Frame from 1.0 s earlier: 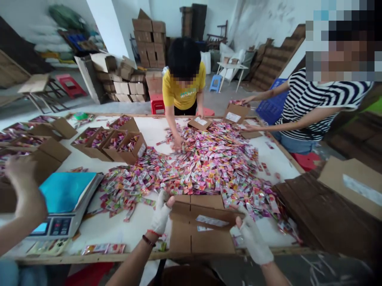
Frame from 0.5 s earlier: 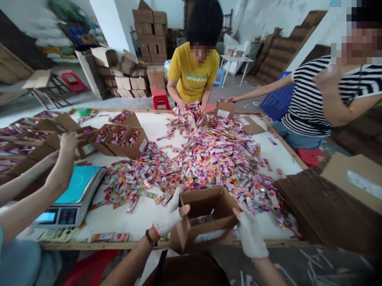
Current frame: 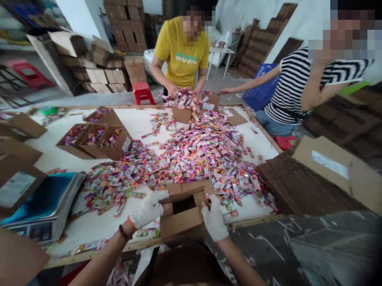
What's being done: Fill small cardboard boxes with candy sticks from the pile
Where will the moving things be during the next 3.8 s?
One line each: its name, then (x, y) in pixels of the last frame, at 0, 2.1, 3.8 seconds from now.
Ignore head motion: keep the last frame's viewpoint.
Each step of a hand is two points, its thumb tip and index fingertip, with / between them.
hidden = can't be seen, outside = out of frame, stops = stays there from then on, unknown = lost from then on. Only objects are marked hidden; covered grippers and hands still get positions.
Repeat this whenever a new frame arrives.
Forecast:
small brown cardboard box with white label: (184, 210) (137, 196) (137, 204)
left hand: (168, 206)/(173, 197) (127, 200)/(129, 202) (125, 197)/(129, 191)

